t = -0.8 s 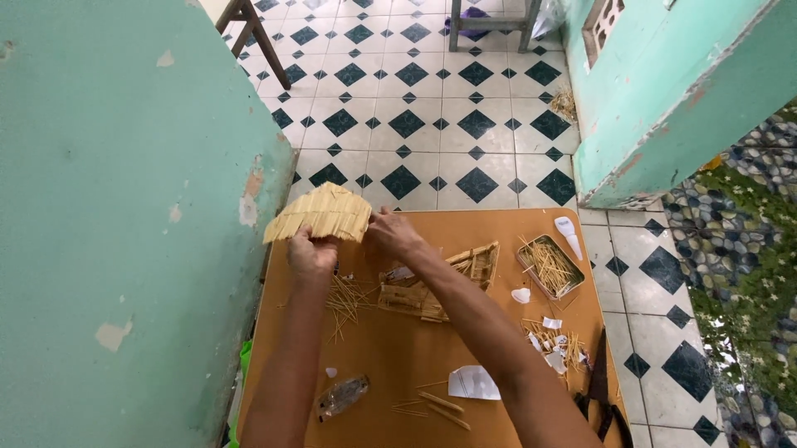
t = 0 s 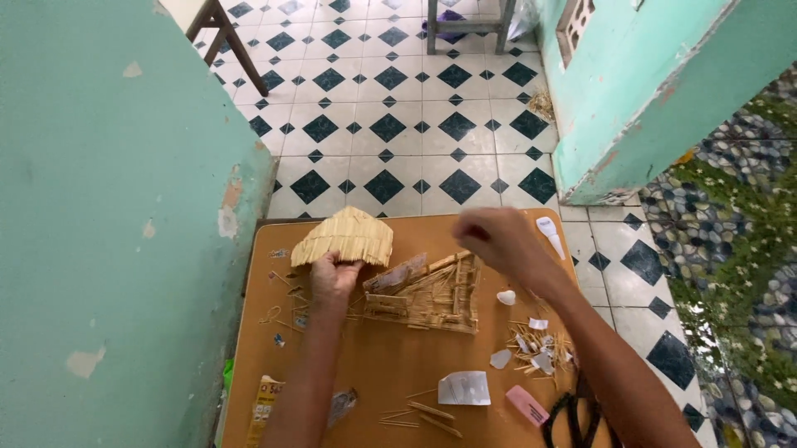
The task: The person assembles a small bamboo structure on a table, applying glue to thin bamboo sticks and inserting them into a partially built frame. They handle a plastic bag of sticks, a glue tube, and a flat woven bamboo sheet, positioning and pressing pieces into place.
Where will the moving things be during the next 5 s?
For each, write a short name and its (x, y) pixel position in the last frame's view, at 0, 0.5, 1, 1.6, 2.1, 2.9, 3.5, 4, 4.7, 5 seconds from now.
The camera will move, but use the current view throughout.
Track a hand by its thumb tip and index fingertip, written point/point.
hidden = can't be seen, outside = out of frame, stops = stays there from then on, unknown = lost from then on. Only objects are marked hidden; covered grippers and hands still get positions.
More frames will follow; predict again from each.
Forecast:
left hand: (338, 247)/(339, 245) (328, 249)/(342, 248) (306, 259)/(313, 250) (315, 265)/(310, 247) (309, 269)/(312, 261) (302, 314)/(294, 310) (301, 313)/(295, 307) (297, 315)/(282, 282) (351, 324)/(351, 323) (418, 357)/(414, 349)
right hand: (462, 240)/(456, 236) (545, 334)/(548, 331) (542, 340)/(548, 342) (377, 239)/(376, 239) (363, 249)/(379, 243) (331, 299)/(331, 297) (320, 302)/(323, 304) (300, 296)/(301, 298) (338, 324)/(339, 315) (405, 361)/(413, 359)

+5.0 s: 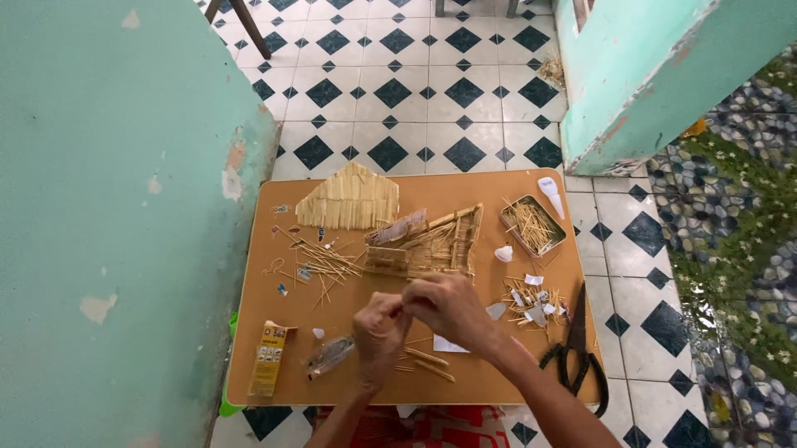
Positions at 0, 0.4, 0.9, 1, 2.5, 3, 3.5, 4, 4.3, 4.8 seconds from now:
small white glue bottle: (503, 254) (503, 254) (503, 254) (503, 254) (491, 273) (494, 270) (555, 246) stops
left hand: (414, 303)/(410, 297) (399, 297)/(397, 295) (397, 281)/(392, 280) (398, 280)/(393, 277) (408, 277)/(404, 278) (417, 295)/(417, 296) (431, 300)/(431, 299) (429, 301)/(431, 299) (429, 300)/(429, 301) (427, 316)/(430, 311)
right hand: (401, 305)/(409, 304) (456, 322)/(452, 311) (464, 295)/(475, 269) (467, 287)/(475, 267) (507, 274)/(494, 265) (491, 277)/(490, 268) (551, 250)/(564, 248) (552, 251)/(564, 245) (536, 274)/(531, 257) (458, 321)/(463, 318)

